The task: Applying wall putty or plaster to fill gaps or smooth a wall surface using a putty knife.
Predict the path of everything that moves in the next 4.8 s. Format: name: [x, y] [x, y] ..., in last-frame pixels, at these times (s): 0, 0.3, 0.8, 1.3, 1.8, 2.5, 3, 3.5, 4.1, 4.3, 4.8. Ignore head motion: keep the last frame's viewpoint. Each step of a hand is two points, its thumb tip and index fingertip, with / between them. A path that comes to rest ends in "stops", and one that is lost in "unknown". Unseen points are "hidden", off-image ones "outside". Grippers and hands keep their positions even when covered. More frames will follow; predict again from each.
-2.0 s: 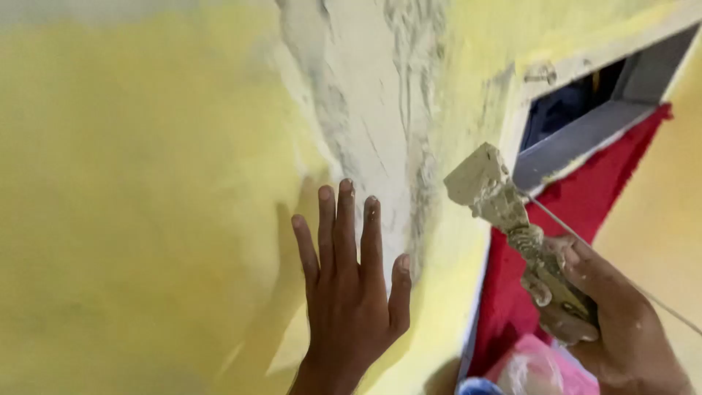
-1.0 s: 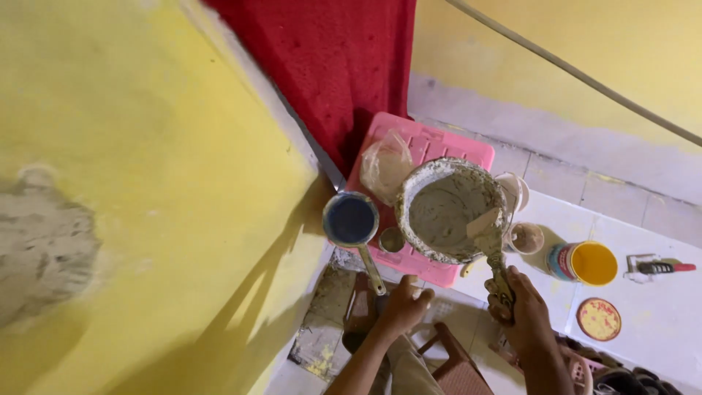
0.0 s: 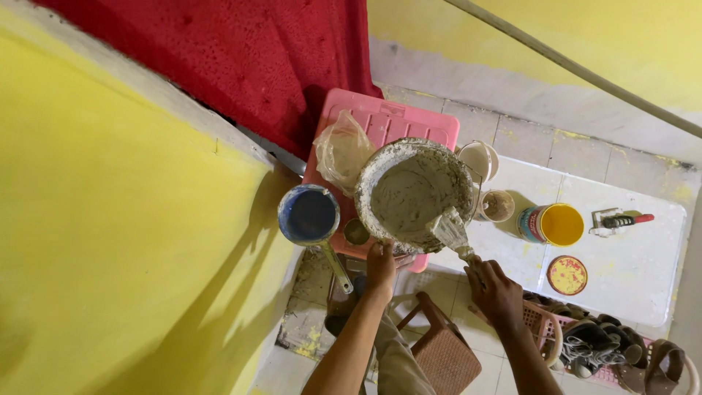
putty knife with black and yellow handle: [465, 252] [481, 269] [462, 242] [507, 256] [485, 210] [483, 220] [481, 225] [483, 230] [483, 239] [475, 247] [455, 253]
right hand: [467, 270]/[475, 260] [486, 289]/[490, 279] [484, 251]/[472, 263] [522, 270]/[512, 283] [491, 216]/[500, 211] [494, 220]/[503, 223] [491, 225]/[500, 229] [495, 229]/[501, 239] [495, 239]/[500, 250] [484, 249]/[488, 257] [473, 254]/[468, 261]

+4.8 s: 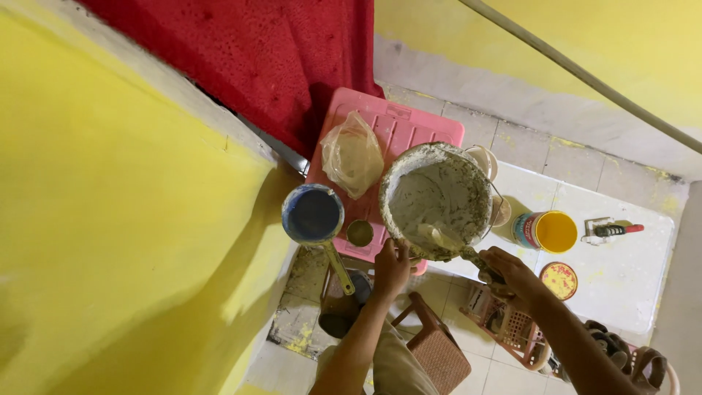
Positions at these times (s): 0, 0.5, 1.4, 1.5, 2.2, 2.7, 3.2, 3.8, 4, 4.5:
left hand: [406, 242]/[402, 249] [379, 235]/[363, 228] unknown

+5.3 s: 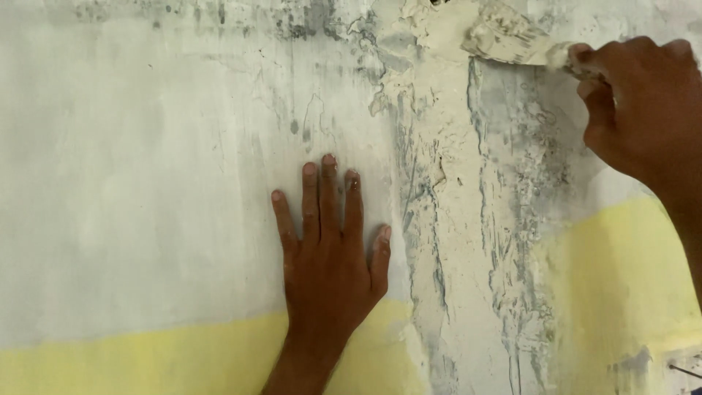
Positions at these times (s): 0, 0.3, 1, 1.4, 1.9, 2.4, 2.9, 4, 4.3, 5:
putty knife with black and yellow handle: [559, 56] [557, 47] [487, 20] [598, 58] [506, 67] [504, 66] [605, 88] [544, 147] [532, 165] [486, 192]
left hand: [383, 228]/[348, 176] [383, 227]/[347, 176] [383, 228]/[349, 177] [382, 229]/[346, 179] [384, 226]/[348, 176] [387, 229]/[351, 179] [387, 231]/[351, 182] [385, 232]/[352, 189] [384, 233]/[355, 189] [396, 249]/[371, 205]
right hand: [587, 87]/[586, 67] [593, 75]/[603, 55] [534, 39]/[521, 21] [618, 79]/[620, 68] [517, 104]/[524, 69] [543, 87]/[538, 61] [639, 111]/[641, 96] [573, 169]/[577, 151] [572, 192]/[553, 170] [490, 229]/[499, 205]

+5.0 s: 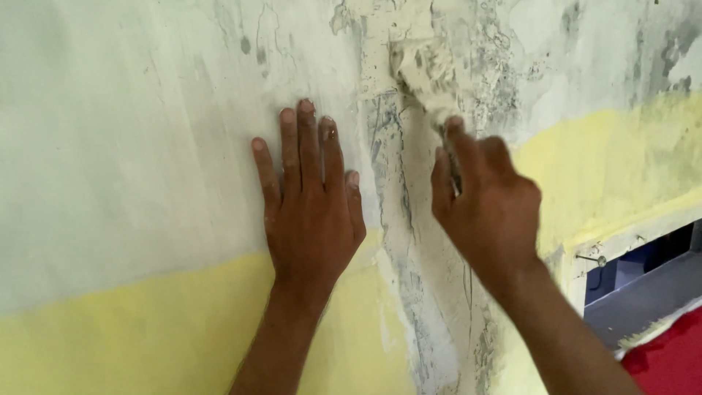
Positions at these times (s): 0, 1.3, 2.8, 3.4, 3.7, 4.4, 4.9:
putty knife with black and yellow handle: [442, 110] outside outside outside outside outside outside
left hand: [352, 173]/[324, 125] outside outside outside outside outside outside
right hand: [444, 149]/[454, 123] outside outside outside outside outside outside

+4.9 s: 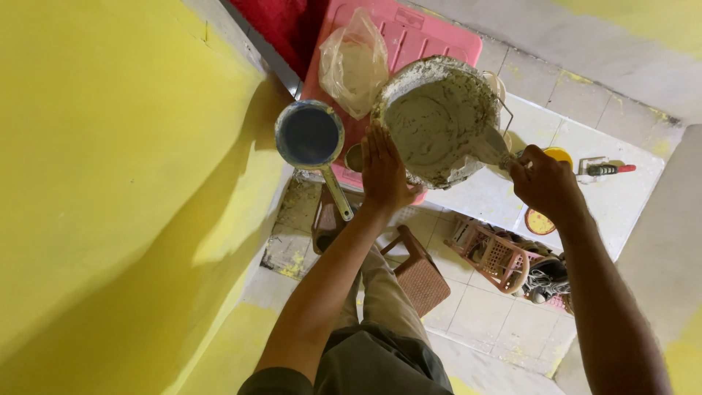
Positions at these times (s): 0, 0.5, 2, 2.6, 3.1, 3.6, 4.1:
putty knife with black and yellow handle: [507, 161] [501, 150] [468, 180] [447, 137] [443, 139] [430, 144] [463, 145]
left hand: [421, 184]/[382, 129] [421, 187]/[381, 130] [423, 188]/[382, 129] [420, 193]/[382, 132] [421, 194]/[380, 134] [419, 197]/[380, 137] [399, 184]/[366, 130]
right hand: [513, 164]/[522, 165] [507, 152]/[519, 153] [482, 176]/[482, 185] [444, 140]/[454, 131] [452, 145]/[451, 138] [454, 148]/[455, 143] [479, 149]/[474, 142]

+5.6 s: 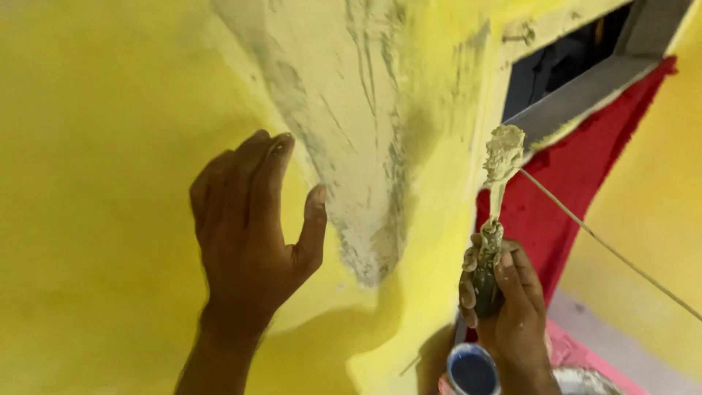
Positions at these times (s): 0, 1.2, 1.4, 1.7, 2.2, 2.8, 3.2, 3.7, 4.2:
putty knife with black and yellow handle: [494, 225] outside outside outside outside outside outside hidden hidden
left hand: [316, 184]/[283, 140] outside outside outside outside outside outside outside outside
right hand: [503, 254]/[476, 241] outside outside outside outside outside outside unknown

